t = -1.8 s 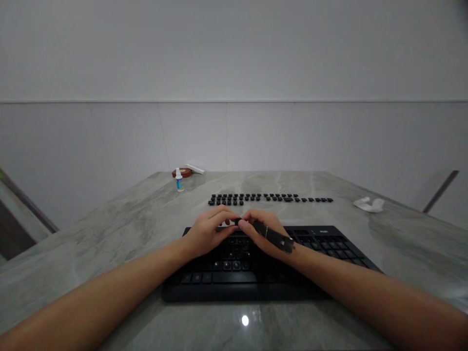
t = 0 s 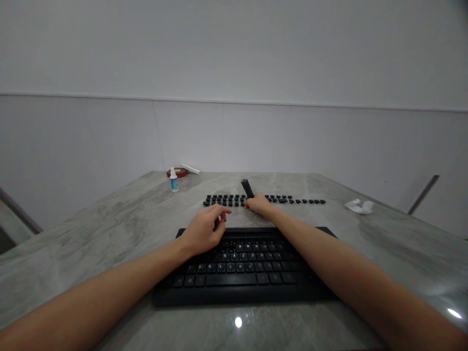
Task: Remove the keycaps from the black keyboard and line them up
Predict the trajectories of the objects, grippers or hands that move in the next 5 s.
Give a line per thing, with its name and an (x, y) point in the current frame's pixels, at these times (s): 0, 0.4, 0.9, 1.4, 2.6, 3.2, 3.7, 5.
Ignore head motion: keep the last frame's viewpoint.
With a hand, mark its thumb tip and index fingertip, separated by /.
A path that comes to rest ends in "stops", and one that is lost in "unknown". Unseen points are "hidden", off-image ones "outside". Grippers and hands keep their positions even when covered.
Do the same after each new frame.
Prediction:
black multi-tool: (248, 190) (247, 190) (246, 189) (249, 187) (243, 198) (242, 198) (241, 198) (265, 216)
left hand: (220, 222)/(231, 215) (220, 222)/(231, 215) (220, 222)/(231, 215) (220, 222)/(230, 216) (216, 222)/(230, 219) (214, 222)/(231, 218) (214, 223)/(230, 218) (239, 236)/(236, 240)
right hand: (246, 204)/(247, 208) (245, 201)/(249, 203) (245, 202)/(250, 202) (247, 196)/(251, 198) (245, 202)/(243, 203) (243, 203)/(243, 204) (244, 203)/(243, 204) (232, 208)/(225, 224)

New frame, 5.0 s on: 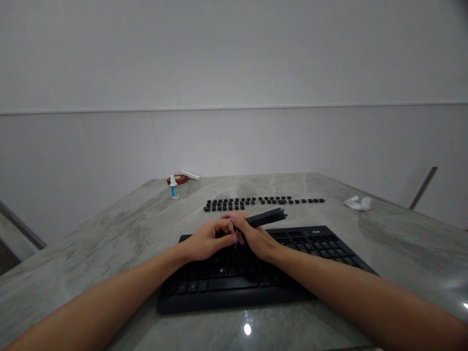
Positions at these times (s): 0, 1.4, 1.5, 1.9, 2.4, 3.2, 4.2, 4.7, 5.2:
black multi-tool: (263, 218) (257, 228) (257, 230) (262, 229) (257, 238) (260, 218) (258, 232) (256, 229) (255, 234)
left hand: (240, 240)/(237, 244) (220, 216)/(225, 217) (220, 216)/(225, 217) (219, 217)/(225, 218) (219, 218)/(225, 220) (219, 220)/(226, 222) (220, 222)/(226, 224) (221, 225)/(228, 227) (228, 231)/(231, 236)
right hand: (231, 212)/(225, 228) (235, 242)/(236, 248) (234, 243)/(236, 249) (237, 235)/(238, 244) (232, 245)/(230, 252) (238, 239)/(245, 251) (231, 245)/(234, 254) (230, 244)/(232, 253) (228, 245)/(230, 253)

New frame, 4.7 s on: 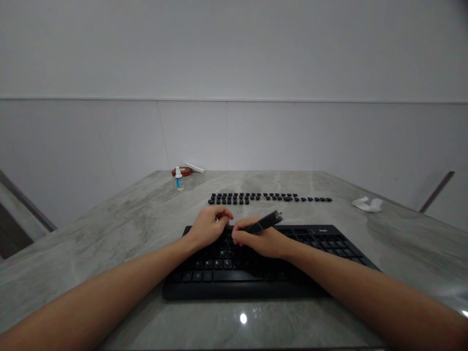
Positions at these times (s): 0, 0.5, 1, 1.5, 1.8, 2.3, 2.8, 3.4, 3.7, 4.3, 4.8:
black multi-tool: (263, 224) (261, 229) (267, 211) (268, 217) (269, 240) (268, 221) (260, 220) (262, 212) (262, 215) (263, 209) (262, 205)
left hand: (226, 218)/(233, 221) (232, 224)/(235, 229) (238, 245)/(251, 236) (240, 267)/(245, 252) (237, 306)/(257, 240) (245, 258)/(249, 238) (242, 239)/(242, 239) stops
right hand: (235, 237)/(236, 247) (233, 239)/(234, 246) (249, 224)/(253, 234) (247, 236)/(252, 246) (248, 249)/(250, 255) (247, 239)/(255, 246) (244, 238)/(252, 242) (243, 233)/(251, 242) (244, 235)/(252, 242) (245, 231)/(250, 242) (245, 228)/(249, 239)

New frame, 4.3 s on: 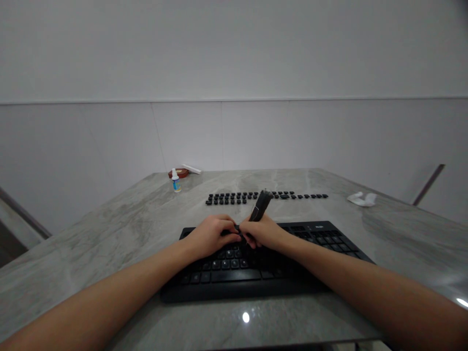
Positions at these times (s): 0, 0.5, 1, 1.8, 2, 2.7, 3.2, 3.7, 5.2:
black multi-tool: (260, 208) (259, 204) (259, 204) (260, 214) (260, 217) (264, 216) (261, 215) (262, 224) (259, 252)
left hand: (240, 239)/(238, 238) (241, 239)/(238, 238) (241, 239)/(238, 238) (241, 238)/(239, 237) (239, 236)/(238, 238) (243, 249)/(246, 252) (243, 249)/(244, 252) (243, 248)/(242, 253) (242, 248)/(239, 254)
right hand: (242, 230)/(248, 241) (243, 228)/(246, 238) (242, 228)/(246, 237) (241, 232)/(250, 241) (241, 234)/(250, 242) (243, 236)/(251, 247) (242, 237)/(251, 250) (242, 238)/(247, 248) (239, 246)/(250, 254)

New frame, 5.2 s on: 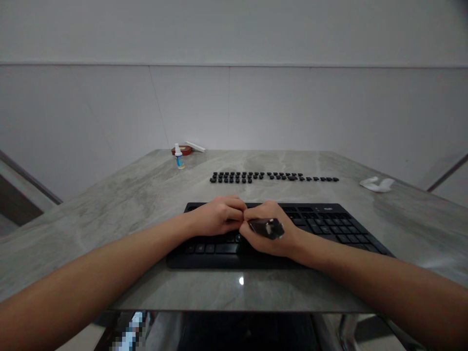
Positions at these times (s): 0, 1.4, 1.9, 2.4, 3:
black multi-tool: (265, 228) (255, 183) (251, 183) (259, 164) (257, 171)
black keycap: hidden (239, 197) (239, 198) (249, 189) (257, 182)
left hand: (247, 223)/(243, 229) (240, 202)/(245, 191) (240, 202)/(246, 194) (241, 201)/(245, 186) (238, 199)/(244, 191)
right hand: (244, 222)/(255, 230) (242, 197)/(245, 205) (243, 198)/(248, 204) (254, 179)/(259, 184) (259, 184)/(262, 185)

